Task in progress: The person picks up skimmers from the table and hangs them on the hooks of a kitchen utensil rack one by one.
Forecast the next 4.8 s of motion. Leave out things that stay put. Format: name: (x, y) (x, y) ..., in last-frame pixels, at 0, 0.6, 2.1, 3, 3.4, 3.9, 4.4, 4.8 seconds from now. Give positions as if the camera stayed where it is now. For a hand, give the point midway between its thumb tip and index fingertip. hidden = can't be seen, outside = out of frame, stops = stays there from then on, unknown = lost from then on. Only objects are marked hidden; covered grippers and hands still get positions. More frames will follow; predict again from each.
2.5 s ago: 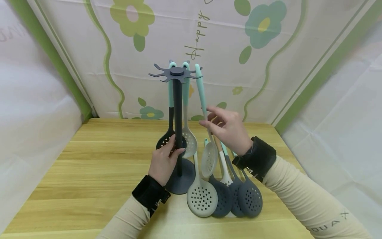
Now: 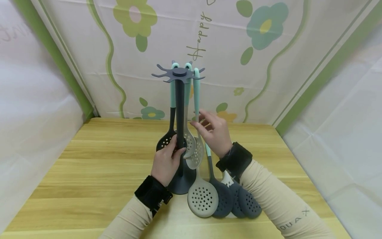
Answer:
right hand: (192, 119) (192, 119) (199, 121) (210, 125) (214, 127) (219, 131) (222, 135) (224, 138)

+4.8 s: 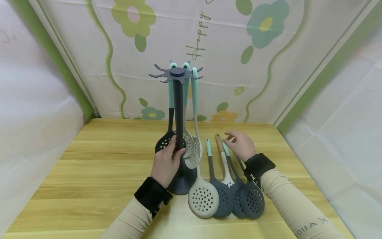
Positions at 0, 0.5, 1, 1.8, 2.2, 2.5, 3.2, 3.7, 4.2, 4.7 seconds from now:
right hand: (225, 138) (229, 142) (232, 145) (236, 154) (239, 157) (239, 158) (240, 164) (240, 167) stops

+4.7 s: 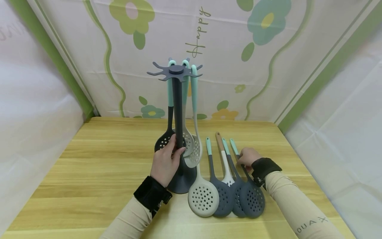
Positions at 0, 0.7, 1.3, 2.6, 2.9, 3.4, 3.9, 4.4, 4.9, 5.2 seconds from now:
dark gray skimmer with mint handle: (247, 174) (248, 173) (247, 170) (245, 168) (244, 168) (243, 168) (243, 168) (242, 168) stops
right hand: (240, 166) (240, 164) (239, 156) (236, 154) (235, 154) (234, 154) (233, 154) (232, 155) stops

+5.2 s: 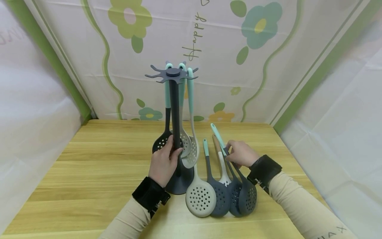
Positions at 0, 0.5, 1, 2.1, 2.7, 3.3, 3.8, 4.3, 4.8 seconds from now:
dark gray skimmer with mint handle: (236, 168) (237, 169) (237, 168) (236, 163) (236, 160) (236, 157) (235, 153) (234, 151) (233, 148)
right hand: (227, 157) (227, 157) (226, 156) (225, 149) (228, 146) (227, 144) (226, 142) (227, 139) (226, 138)

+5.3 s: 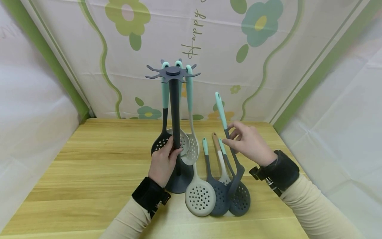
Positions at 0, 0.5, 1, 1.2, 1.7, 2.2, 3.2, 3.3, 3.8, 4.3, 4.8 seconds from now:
dark gray skimmer with mint handle: (232, 147) (231, 145) (231, 142) (231, 141) (229, 140) (226, 137) (224, 130) (223, 130) (220, 128) (216, 128) (214, 128)
right hand: (226, 137) (227, 135) (227, 134) (226, 133) (225, 132) (222, 130) (220, 124) (219, 124) (216, 121) (212, 120) (209, 121)

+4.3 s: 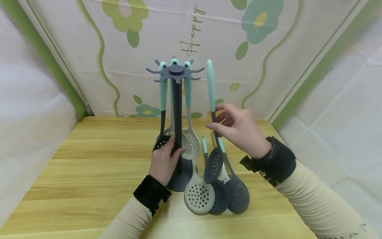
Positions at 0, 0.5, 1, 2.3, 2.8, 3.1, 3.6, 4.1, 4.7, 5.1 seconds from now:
dark gray skimmer with mint handle: (215, 127) (212, 127) (211, 129) (200, 125) (199, 125) stops
right hand: (210, 120) (208, 120) (205, 121) (194, 121) (194, 123) (192, 123) (191, 122) (191, 122) (192, 122) (194, 125)

